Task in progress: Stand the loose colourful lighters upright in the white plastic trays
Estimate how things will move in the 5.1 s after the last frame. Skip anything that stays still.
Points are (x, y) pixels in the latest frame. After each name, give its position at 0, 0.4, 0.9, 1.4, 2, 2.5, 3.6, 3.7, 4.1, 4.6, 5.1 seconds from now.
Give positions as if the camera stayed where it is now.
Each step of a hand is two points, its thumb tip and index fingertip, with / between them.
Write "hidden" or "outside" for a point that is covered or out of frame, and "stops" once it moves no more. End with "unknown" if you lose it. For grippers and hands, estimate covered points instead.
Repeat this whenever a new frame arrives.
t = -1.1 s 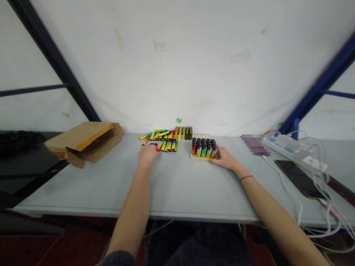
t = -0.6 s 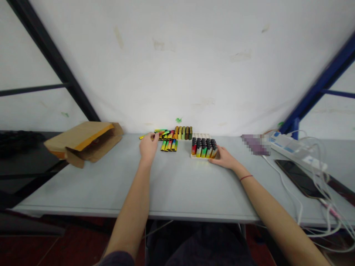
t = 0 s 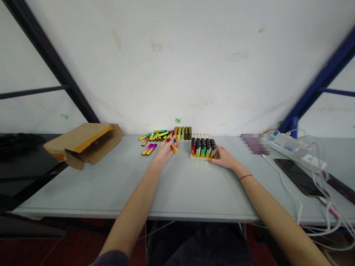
red and gold lighter: (173, 146) (177, 147) (181, 149) (180, 150) (179, 150) (185, 144) hidden hidden hidden hidden hidden
tray full of black-topped lighters: (203, 149) (203, 149) (203, 149) (203, 149) (203, 149) (203, 149) (204, 149) (208, 150) (226, 148) (227, 143) (205, 135)
white plastic tray: (201, 136) (201, 136) (201, 136) (201, 136) (201, 136) (201, 136) (201, 136) (201, 136) (200, 138) (199, 154) (199, 154)
left hand: (176, 138)/(173, 137) (178, 135)/(177, 141) (182, 136)/(185, 143) (178, 139)/(180, 151) (176, 140)/(179, 151) (191, 143)/(188, 143) (189, 145)/(189, 141) (189, 145)/(191, 142) (207, 148)/(205, 142) (201, 167)/(204, 161) (198, 167)/(204, 162)
right hand: (208, 160)/(209, 148) (208, 160)/(209, 147) (208, 160)/(209, 146) (208, 160)/(209, 147) (208, 160)/(209, 147) (208, 160)/(209, 147) (209, 161)/(210, 148) (213, 162)/(213, 148) (230, 160)/(230, 147) (231, 152)/(233, 149) (209, 143)/(211, 140)

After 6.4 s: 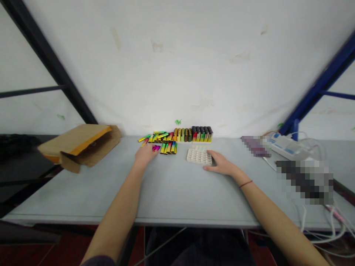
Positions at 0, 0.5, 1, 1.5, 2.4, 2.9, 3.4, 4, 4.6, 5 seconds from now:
purple and gold lighter: (156, 149) (158, 141) (174, 148) (173, 151) (174, 150) (208, 150) stops
purple and gold lighter: (150, 150) (150, 150) (150, 150) (150, 150) (150, 150) (150, 150) (150, 150) (154, 147) (180, 147) (184, 151)
left hand: (157, 150)/(154, 149) (156, 142)/(157, 143) (179, 140)/(176, 145) (172, 141)/(174, 154) (174, 140)/(176, 151) (209, 149)/(209, 148) (207, 150)/(208, 147) (159, 142)/(155, 146) (178, 133)/(181, 146) (182, 142)/(183, 152)

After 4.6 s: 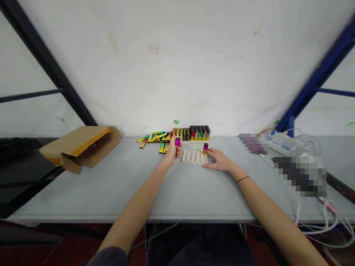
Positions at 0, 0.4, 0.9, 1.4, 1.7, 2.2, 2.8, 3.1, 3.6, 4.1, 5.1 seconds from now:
purple and gold lighter: (177, 146) (181, 150) (180, 148) (182, 147) (197, 148) (203, 151) stops
green and gold lighter: (143, 138) (143, 138) (143, 138) (143, 138) (143, 138) (143, 138) (143, 138) (143, 138) (142, 142) (156, 149) (188, 141)
red and gold lighter: (144, 143) (144, 143) (144, 143) (144, 143) (144, 143) (144, 143) (144, 143) (146, 145) (149, 149) (151, 151) (154, 152)
left hand: (176, 133)/(179, 145) (180, 141)/(181, 151) (176, 138)/(179, 149) (180, 138)/(183, 147) (199, 150)/(199, 148) (204, 153)/(205, 150) (198, 150)/(202, 145) (154, 139)/(155, 135) (141, 145)/(142, 143) (158, 150)/(157, 148) (192, 142)/(190, 141)

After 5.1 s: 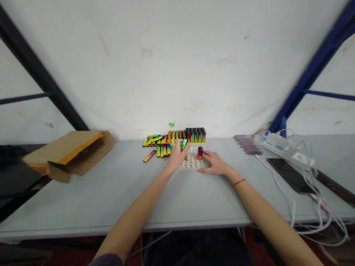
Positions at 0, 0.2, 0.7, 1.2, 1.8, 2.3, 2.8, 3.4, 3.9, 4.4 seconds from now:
green and gold lighter: (184, 144) (182, 146) (177, 153) (175, 152) (175, 153) (176, 152) (196, 155) (202, 156) stops
red and gold lighter: (149, 156) (149, 156) (149, 156) (149, 156) (149, 156) (149, 156) (149, 156) (149, 156) (149, 154) (147, 144)
left hand: (189, 145)/(187, 144) (186, 146)/(185, 147) (173, 139)/(179, 151) (173, 144)/(176, 153) (172, 142)/(176, 154) (174, 142)/(179, 150) (199, 158)/(200, 154) (201, 157)/(202, 151) (155, 150)/(152, 151) (151, 144)/(153, 147)

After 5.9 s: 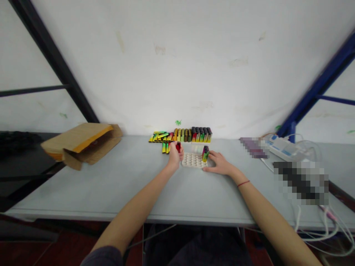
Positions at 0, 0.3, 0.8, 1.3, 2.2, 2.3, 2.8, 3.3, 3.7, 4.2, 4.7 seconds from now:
red and gold lighter: (179, 149) (184, 149) (201, 158) (204, 157) (207, 157) stops
blue and gold lighter: (174, 148) (174, 148) (174, 148) (174, 148) (174, 148) (174, 148) (175, 149) (175, 142) (186, 147) (181, 151) (180, 150)
left hand: (175, 139)/(178, 150) (184, 140)/(185, 150) (206, 162)/(208, 159) (206, 161)/(205, 154) (175, 150)/(175, 150) (172, 150)/(174, 150) (171, 149)/(171, 147) (174, 144)/(176, 144) (190, 137)/(189, 142) (178, 140)/(182, 152) (177, 141)/(182, 152)

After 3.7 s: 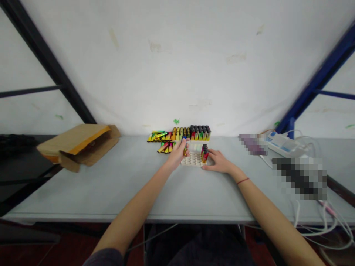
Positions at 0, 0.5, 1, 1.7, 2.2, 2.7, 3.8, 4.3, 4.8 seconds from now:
blue and gold lighter: (185, 146) (179, 150) (179, 149) (186, 147) (203, 158) stops
red and gold lighter: (164, 148) (164, 148) (164, 148) (164, 148) (164, 148) (164, 148) (180, 145) (181, 148) (179, 150)
left hand: (188, 136)/(187, 141) (176, 139)/(181, 151) (175, 140)/(180, 150) (186, 138)/(188, 146) (204, 159)/(205, 156) (205, 161)/(205, 156) (179, 137)/(181, 144) (176, 136)/(181, 149) (176, 143)/(179, 151)

